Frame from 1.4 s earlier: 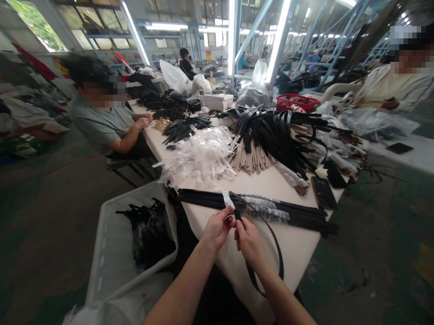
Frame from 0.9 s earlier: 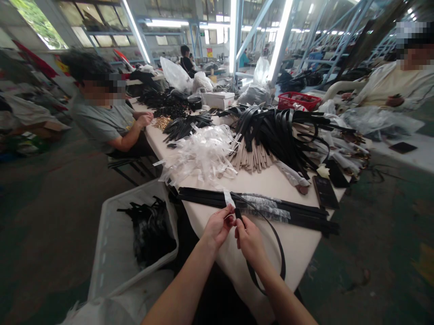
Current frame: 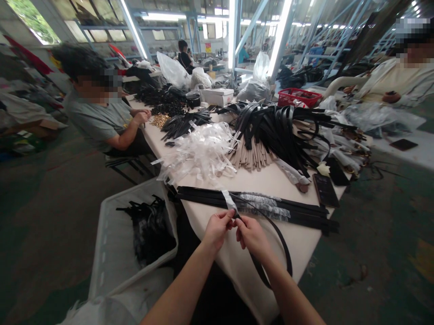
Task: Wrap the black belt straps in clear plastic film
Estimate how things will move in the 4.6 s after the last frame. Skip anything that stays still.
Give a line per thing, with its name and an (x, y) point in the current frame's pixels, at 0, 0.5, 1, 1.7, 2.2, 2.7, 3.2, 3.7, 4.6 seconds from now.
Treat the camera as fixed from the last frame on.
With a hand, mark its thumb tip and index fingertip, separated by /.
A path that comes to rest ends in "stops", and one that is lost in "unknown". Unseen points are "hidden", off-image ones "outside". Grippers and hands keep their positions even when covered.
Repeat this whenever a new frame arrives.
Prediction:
black belt strap: (290, 269) (290, 252) (278, 235) (269, 234) (267, 231) (268, 230) (260, 231) (265, 233) (261, 228)
clear plastic sleeve: (229, 200) (224, 199) (219, 202) (217, 205) (215, 208) (218, 212) (214, 213) (216, 212) (220, 213)
left hand: (236, 211)/(236, 220) (237, 219)/(236, 233) (236, 221)/(238, 232) (249, 231)/(250, 223) (251, 219)/(250, 219) (246, 224)/(249, 221) (256, 231)/(253, 229) (261, 233)/(261, 229) (263, 232)/(265, 226)
right hand: (235, 218)/(233, 229) (245, 233)/(244, 243) (252, 236)/(253, 247) (270, 237)/(269, 247) (268, 232)/(270, 242) (270, 232)/(272, 242) (269, 235)/(275, 248) (274, 236)/(277, 247) (270, 231)/(274, 241)

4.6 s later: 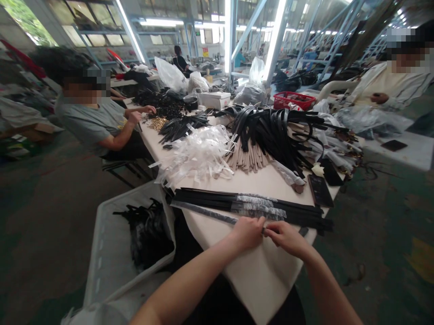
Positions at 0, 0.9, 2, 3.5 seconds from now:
black belt strap: (258, 229) (245, 238) (243, 209) (243, 208)
clear plastic sleeve: (217, 216) (236, 234) (261, 211) (260, 209)
left hand: (259, 234)/(261, 227) (177, 208)/(177, 218) unknown
right hand: (266, 232)/(270, 242) (185, 228)/(188, 208) (303, 213)/(301, 208) (289, 188)/(285, 181)

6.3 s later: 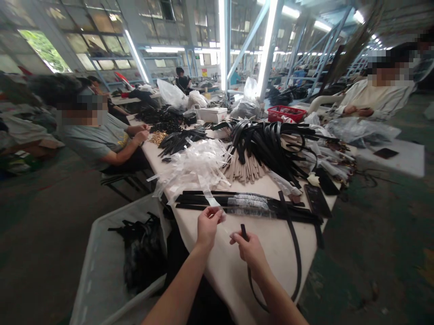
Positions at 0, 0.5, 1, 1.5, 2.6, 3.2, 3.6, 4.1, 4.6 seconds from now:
black belt strap: hidden (301, 290) (304, 292) (309, 294) (306, 300) (302, 276) (285, 256) (273, 255) (256, 237)
clear plastic sleeve: (212, 200) (216, 207) (219, 209) (212, 208) (220, 209) (211, 206) (211, 211) (213, 220) (211, 217)
left hand: (224, 210)/(220, 209) (239, 225)/(239, 230) (240, 229)/(242, 234) (234, 221)/(233, 227) (238, 227)/(236, 237) (229, 226)/(228, 236) (232, 233)/(233, 244) (240, 246)/(236, 239) (246, 230)/(244, 232)

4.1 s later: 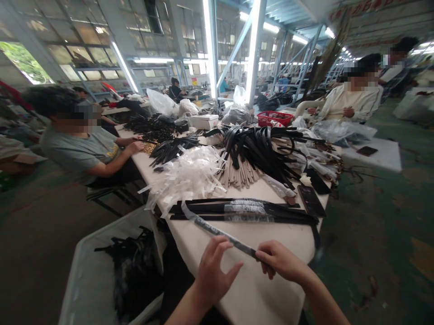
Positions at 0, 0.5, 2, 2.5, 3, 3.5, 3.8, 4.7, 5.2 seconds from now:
black belt strap: (275, 263) (256, 245) (267, 246) (265, 243) (269, 245) (266, 243) (265, 244) (253, 233) (236, 236)
clear plastic sleeve: (212, 230) (209, 227) (216, 233) (217, 231) (220, 233) (219, 231) (220, 232) (230, 231) (239, 235)
left hand: (241, 256)/(237, 249) (245, 238)/(244, 241) (240, 243)/(243, 232) (246, 243)/(251, 235) (243, 242)/(246, 235) (255, 243)/(254, 239) (270, 254)/(270, 245) (182, 223)/(178, 224) unknown
right hand: (254, 252)/(260, 263) (260, 248)/(261, 256) (268, 248)/(270, 256) (267, 246)/(269, 254) (276, 248)/(278, 256) (276, 245)/(276, 253) (271, 247)/(276, 257) (287, 237)/(281, 231) (174, 253)/(176, 230)

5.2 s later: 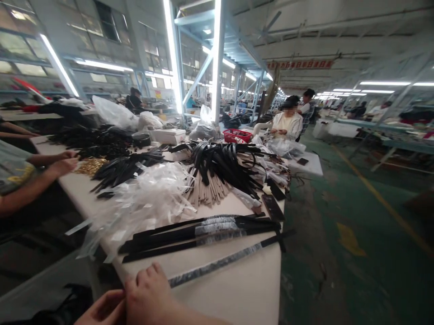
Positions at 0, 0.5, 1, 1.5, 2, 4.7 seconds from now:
black belt strap: (209, 268) (208, 262) (214, 250) (219, 262) (228, 260) (207, 238)
clear plastic sleeve: (212, 266) (210, 261) (219, 248) (216, 262) (228, 261) (220, 236)
right hand: outside/(125, 286) (157, 286)/(161, 278) (232, 253)/(231, 254) (255, 256)/(250, 254) (262, 250)/(257, 251) (220, 222)/(220, 224)

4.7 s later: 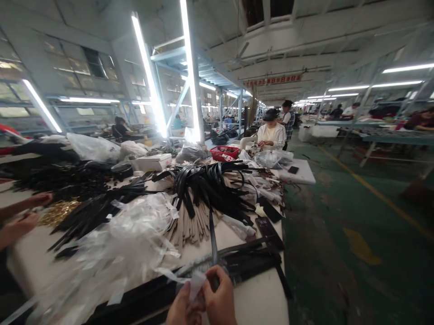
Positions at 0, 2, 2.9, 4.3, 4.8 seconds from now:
black belt strap: (214, 244) (228, 276) (226, 304) outside outside
clear plastic sleeve: (178, 278) (179, 298) (165, 305) (171, 317) outside
left hand: (193, 282)/(197, 285) (176, 304)/(174, 311) outside outside outside
right hand: (204, 279)/(204, 281) (223, 323)/outside outside outside outside

